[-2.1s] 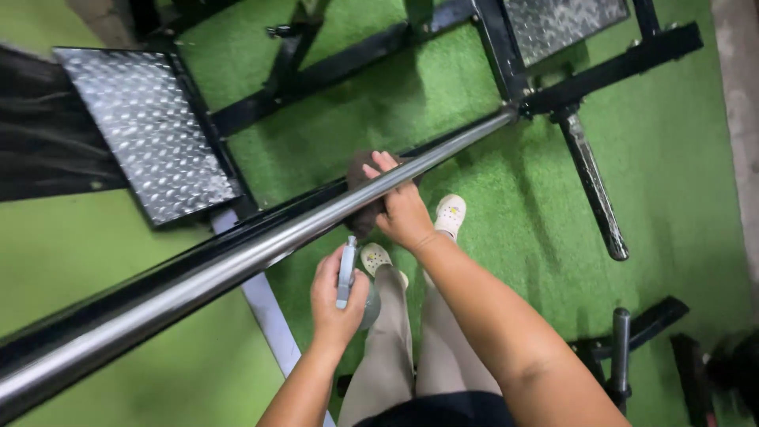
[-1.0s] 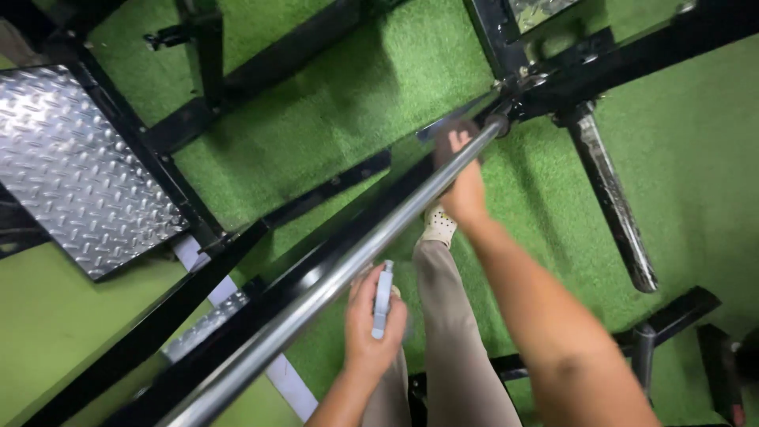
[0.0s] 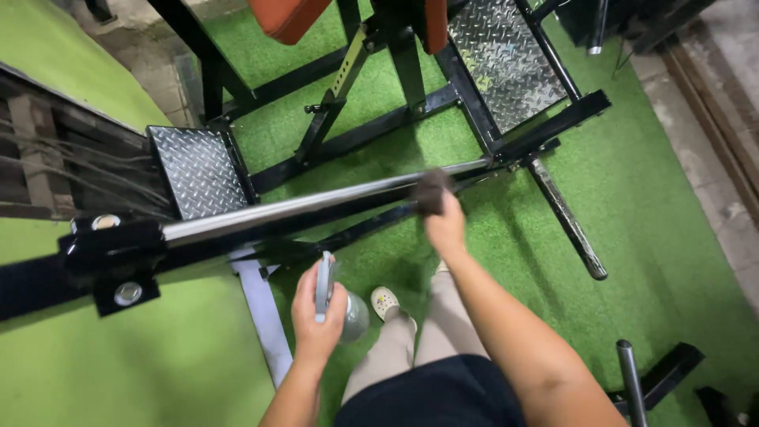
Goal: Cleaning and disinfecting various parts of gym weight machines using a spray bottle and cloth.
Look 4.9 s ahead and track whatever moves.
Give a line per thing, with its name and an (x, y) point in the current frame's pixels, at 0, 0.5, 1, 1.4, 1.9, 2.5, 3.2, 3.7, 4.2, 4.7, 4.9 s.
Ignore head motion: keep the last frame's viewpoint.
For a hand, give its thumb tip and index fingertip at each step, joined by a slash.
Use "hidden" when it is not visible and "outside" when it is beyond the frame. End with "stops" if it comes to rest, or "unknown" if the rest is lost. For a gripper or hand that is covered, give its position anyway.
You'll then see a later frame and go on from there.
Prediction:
clear spray bottle with grey trigger head: (337, 301) (331, 312) (416, 248) (460, 201) (499, 130) (499, 108) (468, 134) (449, 141) (465, 123) (546, 131) (542, 149)
dark brown cloth: (433, 192) (332, 211) (419, 180) (469, 169) (479, 162) (487, 159) (479, 178) (486, 146) (479, 155) (561, 179) (558, 186)
left hand: (337, 286)/(327, 259) (333, 295)/(321, 269) (418, 239)/(410, 217) (463, 197)/(455, 180) (505, 129)/(501, 112) (501, 113)/(510, 95) (478, 144)/(490, 131) (462, 151)/(471, 135) (476, 132)/(487, 117) (547, 136)/(558, 121) (543, 153)/(553, 141)
right hand: (428, 202)/(420, 190) (345, 222)/(317, 188) (431, 202)/(415, 167) (473, 183)/(461, 163) (484, 185)/(475, 158) (482, 151)/(505, 160) (483, 168)/(473, 175) (477, 151)/(487, 143) (473, 163)/(483, 154) (551, 186)/(570, 178) (532, 183)/(552, 166)

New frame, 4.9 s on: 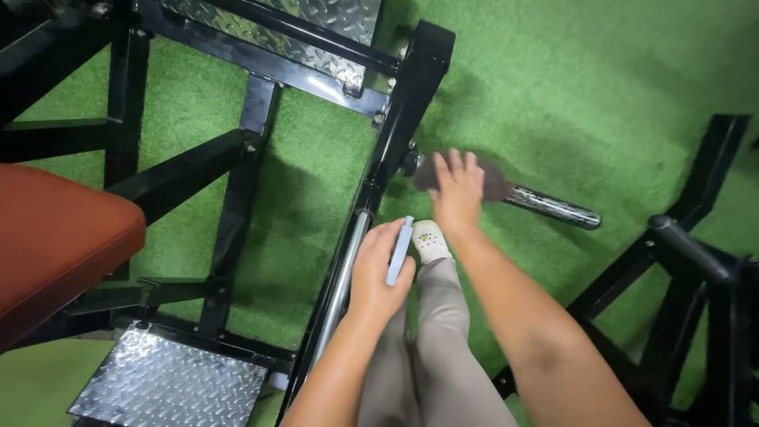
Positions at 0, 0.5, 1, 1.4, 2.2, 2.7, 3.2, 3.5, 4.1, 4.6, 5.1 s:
clear spray bottle with grey trigger head: (397, 254) (428, 257) (504, 348) outside outside outside outside outside outside outside outside
dark brown cloth: (463, 178) (557, 206) (588, 287) outside outside outside outside outside outside outside outside
left hand: (404, 258)/(403, 220) (433, 262)/(434, 224) (505, 357)/(539, 321) outside outside outside outside outside outside outside outside
right hand: (430, 195)/(436, 156) (538, 226)/(539, 191) (596, 294)/(616, 279) outside outside outside outside outside outside outside outside

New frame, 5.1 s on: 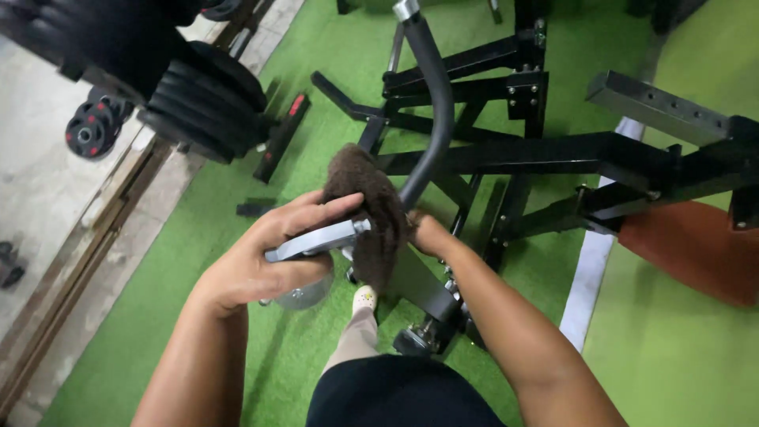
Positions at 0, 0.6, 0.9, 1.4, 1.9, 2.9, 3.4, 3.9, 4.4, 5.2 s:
clear spray bottle with grey trigger head: (308, 257) (324, 153) (336, 134) (323, 115) (460, 107) (572, 239) (542, 217) (326, 187) (322, 205) (303, 213)
dark brown cloth: (368, 216) (382, 152) (395, 129) (377, 95) (525, 61) (621, 206) (562, 164) (420, 174) (392, 179) (395, 203)
chrome spring collar clip: (415, 219) (436, 223) (451, 152) outside (619, 73) outside stops
left hand: (318, 279)/(355, 206) (329, 167)/(370, 126) (342, 146)/(384, 109) (326, 125)/(362, 76) (464, 118)/(522, 57) (596, 240)/(626, 202) (564, 214)/(596, 151) (341, 191)/(346, 160) (337, 208)/(359, 181) (317, 217)/(339, 191)
right hand: (400, 226)/(406, 223) (431, 211)/(418, 210) (468, 161)/(460, 154) outside (631, 101)/(639, 85) (719, 185)/outside (597, 168)/(554, 151) (396, 192)/(397, 162) (381, 199)/(389, 173) (388, 207)/(401, 182)

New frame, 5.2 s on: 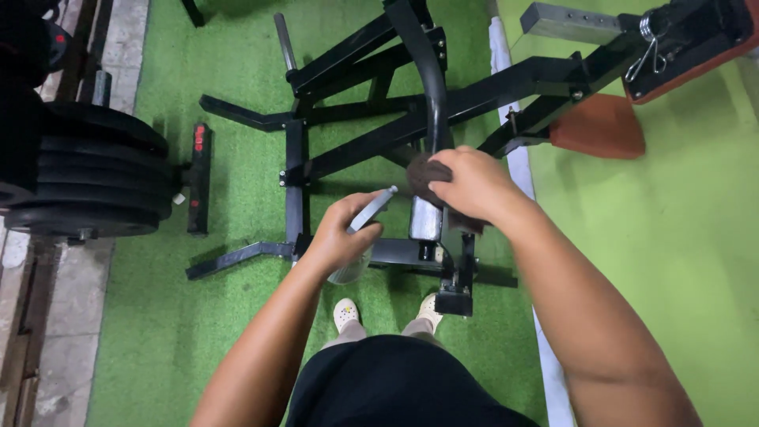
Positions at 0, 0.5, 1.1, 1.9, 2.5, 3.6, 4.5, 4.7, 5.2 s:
clear spray bottle with grey trigger head: (359, 231) (373, 218) (388, 185) (396, 166) (394, 170) (370, 121) (348, 98) (355, 101) (358, 102)
dark brown cloth: (436, 184) (435, 225) (424, 117) (465, 137) (429, 115) (394, 7) (425, 74) (457, 131) (385, 23)
left hand: (375, 229)/(385, 195) (390, 214)/(398, 180) (402, 178)/(401, 147) (413, 162)/(411, 128) (409, 170)/(404, 134) (384, 103)/(376, 68) (365, 79)/(364, 46) (373, 86)/(370, 56) (373, 87)/(369, 51)
right hand: (433, 190)/(431, 163) (458, 256)/(431, 233) (420, 129)/(427, 103) (468, 121)/(469, 105) (450, 77)/(418, 96) (390, 19)/outside (420, 103)/(403, 74) (446, 115)/(438, 90) outside

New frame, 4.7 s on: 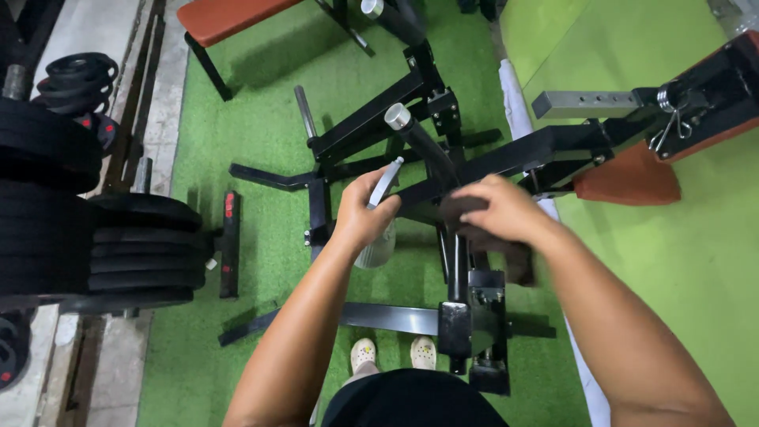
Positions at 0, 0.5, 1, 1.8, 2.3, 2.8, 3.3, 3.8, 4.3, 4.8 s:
clear spray bottle with grey trigger head: (378, 213) (382, 219) (387, 225) (370, 228) (385, 257) (391, 319) (414, 395) outside (473, 417) (468, 386)
dark brown cloth: (480, 231) (403, 138) (437, 160) (409, 132) (453, 281) (446, 336) (495, 355) (507, 360) (483, 328) (473, 332)
left hand: (395, 200)/(390, 169) (395, 205)/(390, 171) (403, 214)/(396, 179) (383, 216)/(380, 184) (400, 255)/(409, 221) (411, 318)/(420, 281) (426, 387)/(421, 349) outside/(444, 396) (480, 407)/(469, 370) (476, 391)/(468, 360)
right hand: (468, 216)/(459, 193) (394, 88)/(388, 89) (433, 127)/(428, 148) (406, 159)/(410, 132) (446, 273)/(450, 255) (438, 360)/(438, 330) (498, 382)/(505, 363) (505, 358)/(518, 339) (486, 340)/(490, 316) (478, 355)/(483, 327)

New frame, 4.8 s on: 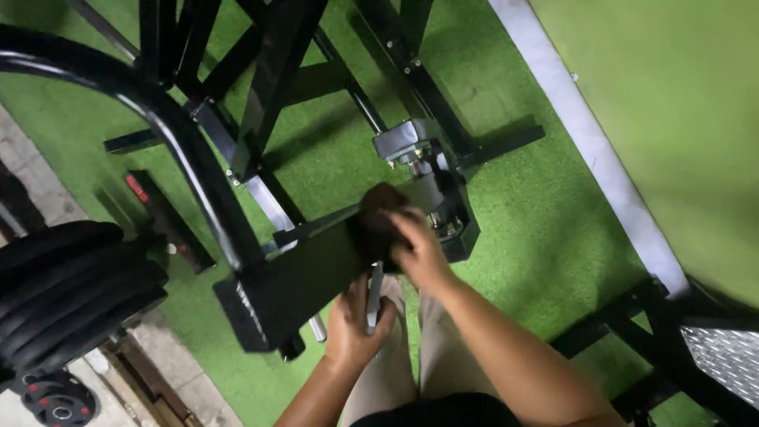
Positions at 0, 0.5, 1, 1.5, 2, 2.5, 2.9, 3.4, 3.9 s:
clear spray bottle with grey trigger head: (376, 301) (389, 295) (344, 384) (362, 367) (356, 342) (302, 379) (245, 419) (226, 404) (251, 406)
dark brown cloth: (382, 223) (431, 196) (253, 268) (427, 214) (422, 220) (335, 260) (327, 298) (225, 300) (248, 332)
left hand: (388, 303)/(369, 270) (401, 296)/(393, 266) (363, 372)/(330, 336) (369, 353)/(344, 329) (369, 341)/(350, 308) (315, 381)/(299, 345) (260, 421)/(241, 389) (245, 414)/(221, 382) (263, 418)/(251, 383)
right hand: (399, 245)/(390, 211) (437, 198)/(435, 180) (283, 290)/(254, 249) (429, 205)/(431, 187) (422, 208)/(414, 204) (379, 228)/(355, 215) (359, 282)/(337, 273) (246, 320)/(203, 289) (288, 364)/(243, 345)

